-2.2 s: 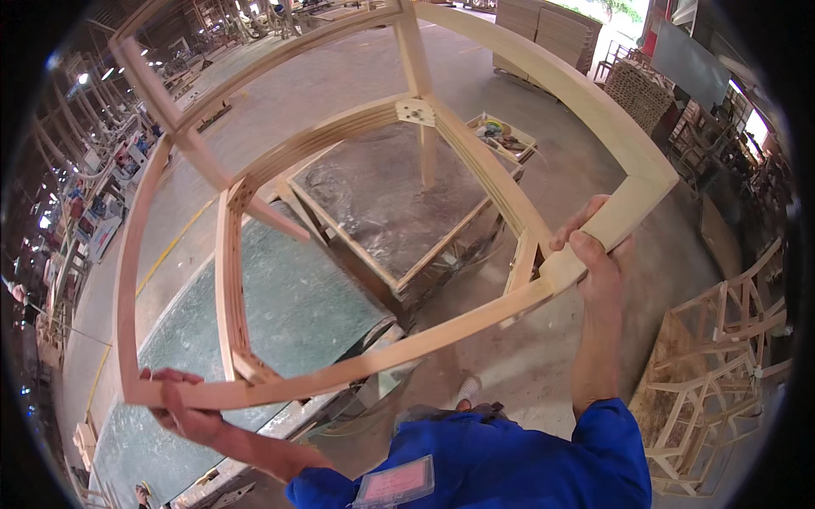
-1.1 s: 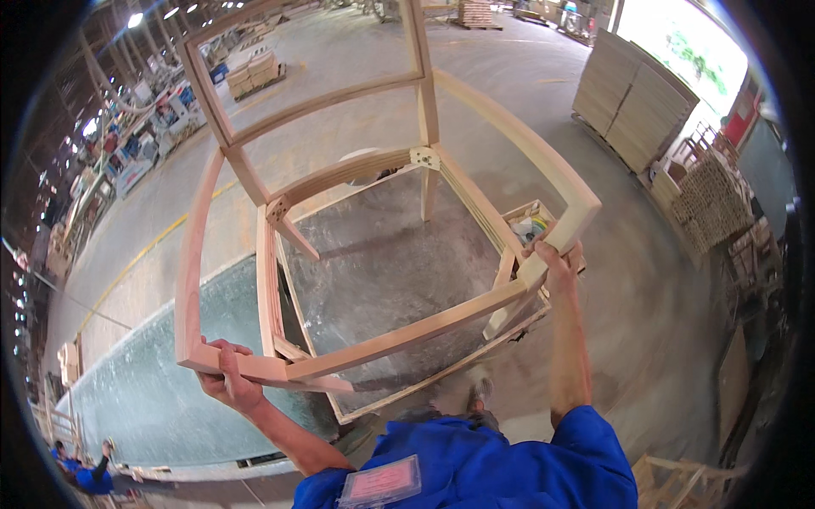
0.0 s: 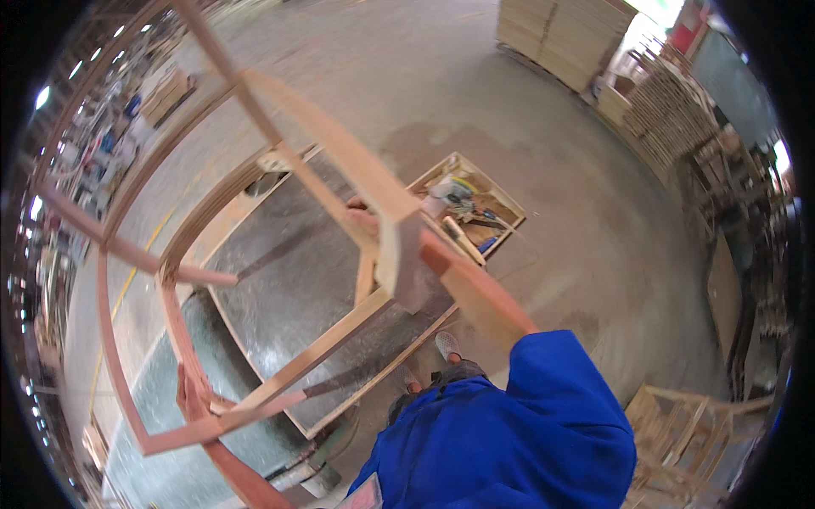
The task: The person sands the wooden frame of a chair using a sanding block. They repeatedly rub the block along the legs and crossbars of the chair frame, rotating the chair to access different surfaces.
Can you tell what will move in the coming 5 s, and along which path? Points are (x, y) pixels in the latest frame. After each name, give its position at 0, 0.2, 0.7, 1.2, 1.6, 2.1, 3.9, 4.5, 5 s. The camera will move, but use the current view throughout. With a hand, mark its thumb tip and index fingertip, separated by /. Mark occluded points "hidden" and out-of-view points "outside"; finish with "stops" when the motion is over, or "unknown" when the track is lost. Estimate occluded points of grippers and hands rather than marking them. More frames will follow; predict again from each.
wooden armchair frame: (261, 248) (244, 237) (241, 242) (241, 242) (241, 242) (241, 242) (244, 255) (239, 271) (224, 256)
gray sandpaper piece: (439, 191) (439, 191) (439, 191) (439, 191) (440, 191) (441, 190) (380, 197) (312, 124) (446, 236)
left hand: (185, 373)/(179, 355) (186, 408)/(180, 397) (420, 418)/(418, 423) (416, 390)/(417, 395) (431, 410)/(430, 416) (428, 395)/(425, 399) (382, 245)/(385, 180) (303, 150)/(315, 120) (410, 248)/(408, 240)
right hand: (361, 208)/(357, 206) (389, 236)/(390, 233) (477, 241)/(476, 243) (476, 243)/(473, 245) (422, 202)/(418, 198) (432, 191)/(428, 189) (293, 100)/(265, 110) (283, 104)/(267, 129) (285, 97)/(263, 132)

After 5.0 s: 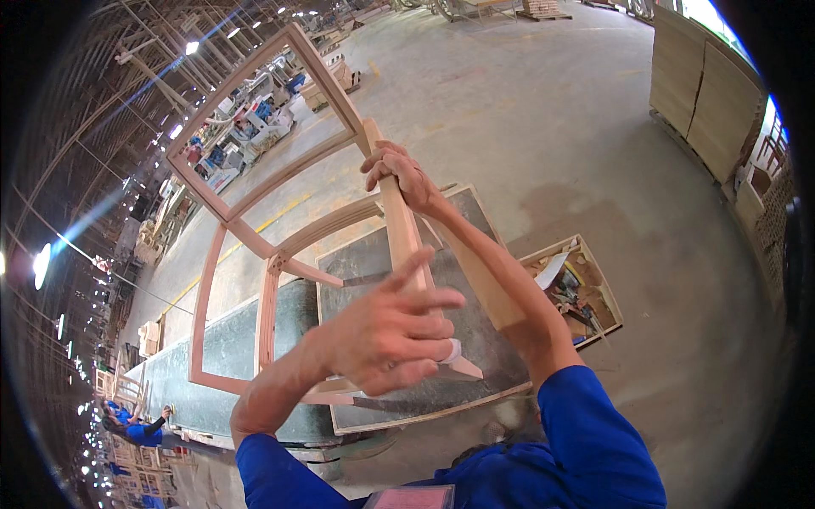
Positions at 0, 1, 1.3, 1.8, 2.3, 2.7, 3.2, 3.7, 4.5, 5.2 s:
wooden armchair frame: (325, 261) (339, 265) (337, 274) (332, 281) (332, 281) (336, 282) (338, 279) (334, 285) (326, 275) (365, 250)
gray sandpaper piece: (448, 350) (389, 243) (448, 319) (465, 329) (442, 330) (463, 299) (484, 342) (444, 314) (446, 350) (494, 282)
left hand: (428, 342)/(440, 330) (392, 274)/(402, 231) (471, 353)/(423, 318) (481, 347)/(449, 321) (440, 343)/(439, 317) (443, 325)/(448, 303) (480, 346)/(468, 330) (451, 322)/(440, 320) (453, 338)/(419, 349) (467, 344)/(465, 342)
right hand: (387, 153)/(367, 178) (391, 162)/(378, 165) (385, 165)/(379, 164) (386, 158)/(377, 154) (395, 153)/(386, 152) (400, 143)/(390, 150) (385, 163)/(380, 160) (372, 163)/(371, 171) (366, 173)/(358, 178) (477, 277)/(456, 274)

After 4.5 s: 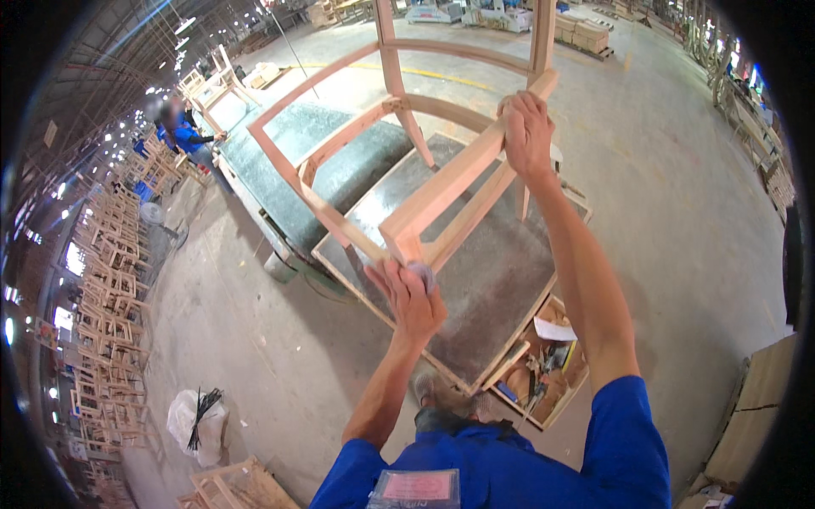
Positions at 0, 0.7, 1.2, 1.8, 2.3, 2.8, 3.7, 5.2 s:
wooden armchair frame: (414, 146) (442, 154) (435, 149) (436, 150) (433, 145) (418, 142) (422, 146) (414, 145)
gray sandpaper piece: (419, 276) (496, 276) (431, 268) (423, 271) (454, 226) (463, 203) (460, 209) (469, 199)
left hand: (435, 276)/(403, 253) (426, 284)/(431, 284) (350, 226)/(398, 210) (349, 231)/(389, 216) (377, 220)/(392, 213) (392, 223)/(398, 212) (386, 223)/(401, 214) (386, 224)/(403, 219)
right hand: (510, 112)/(504, 110) (490, 258)/(483, 240) (426, 258)/(434, 231) (428, 281)/(429, 247) (473, 215)/(447, 216) (493, 194)/(465, 184) (460, 205)/(436, 203) (472, 187)/(453, 185)

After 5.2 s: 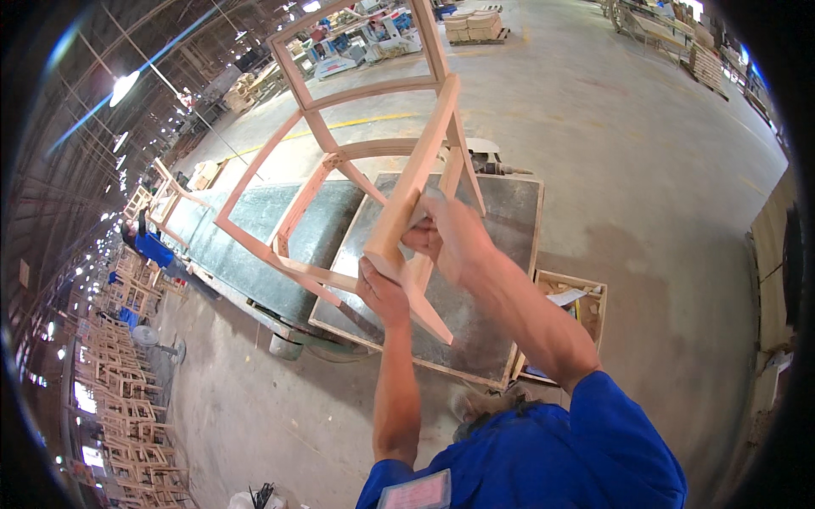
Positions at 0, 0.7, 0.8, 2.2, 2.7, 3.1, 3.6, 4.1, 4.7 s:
wooden armchair frame: (363, 185) (391, 161) (391, 161) (337, 177) (338, 192) (339, 197) (287, 202) (341, 181) (328, 177)
gray sandpaper piece: (424, 209) (419, 254) (412, 266) (425, 130) (448, 157) (416, 257) (267, 243) (239, 208) (254, 191)
left hand: (364, 260)/(377, 252) (372, 252)/(354, 210) (398, 266)/(389, 236) (417, 158)/(435, 127) (434, 165)/(454, 150) (409, 273)/(422, 246) (271, 261)/(267, 237) (235, 216)/(245, 206) (249, 194)/(261, 195)
right hand: (422, 198)/(406, 204) (475, 206)/(451, 212) (450, 248)/(430, 255) (424, 295)/(424, 265) (446, 292)/(451, 274) (452, 290)/(464, 262) (352, 310)/(377, 265) (290, 270)/(292, 246) (296, 273)/(307, 258)

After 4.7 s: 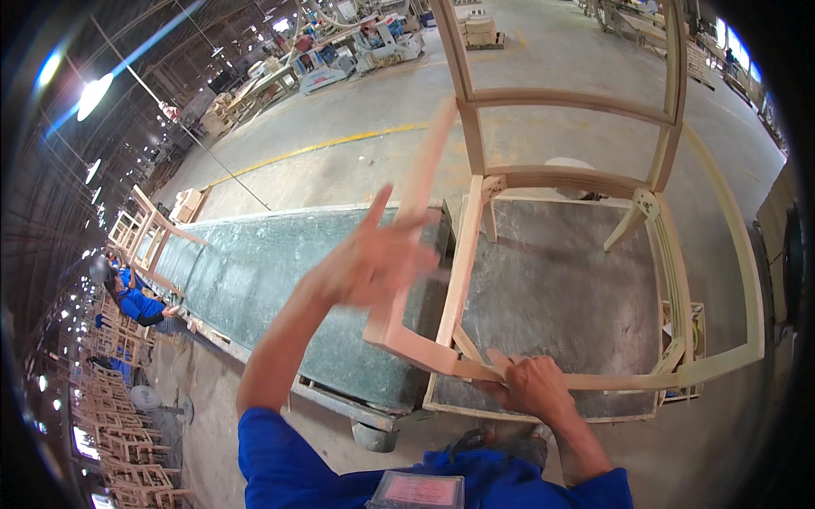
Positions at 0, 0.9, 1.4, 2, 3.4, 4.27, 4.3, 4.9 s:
wooden armchair frame: (567, 235) (555, 248) (550, 261) (553, 260) (542, 236) (583, 255) (578, 257) (590, 252)
gray sandpaper piece: (418, 258) (388, 303) (416, 319) (429, 323) hidden hidden hidden hidden
left hand: (413, 268)/(433, 266) (400, 338)/(396, 286) (416, 343)/(398, 305) (439, 340)/(401, 311) (407, 234)/(439, 247) (416, 292)/(387, 285) (416, 284)/(389, 278) (413, 288)/(394, 286)
right hand: (489, 385)/(501, 358) (490, 381)/(505, 362) (492, 377)/(510, 362) (499, 375)/(515, 362) (499, 386)/(522, 361) (474, 384)/(496, 366) stops

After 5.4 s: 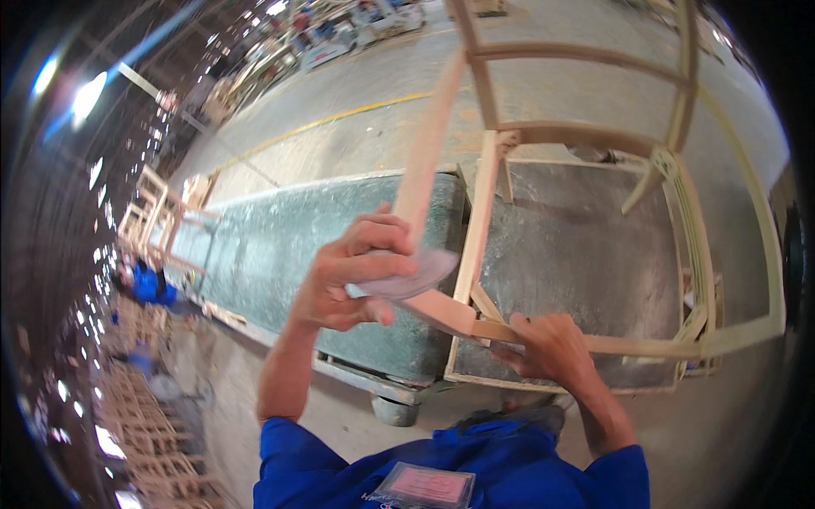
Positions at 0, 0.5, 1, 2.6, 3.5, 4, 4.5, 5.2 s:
wooden armchair frame: (579, 204) (577, 199) (568, 191) (577, 215) (605, 227) (613, 222) (605, 229) (607, 230)
gray sandpaper piece: (410, 274) (437, 294) (472, 298) (461, 339) (437, 310) (457, 315) (416, 297) (462, 328)
left hand: (407, 307)/(411, 271) (428, 300)/(452, 304) (467, 322)/(479, 290) (451, 350)/(459, 330) (448, 159)/(430, 137) (476, 174)/(459, 167) (470, 178)/(429, 142) (471, 176)/(435, 147)
right hand: (502, 356)/(524, 334) (545, 358)/(556, 343) (559, 356)/(561, 343) (536, 357)/(540, 332) (455, 332)/(445, 307) (471, 347)/(452, 302) (456, 351)/(436, 296) (479, 356)/(465, 317)

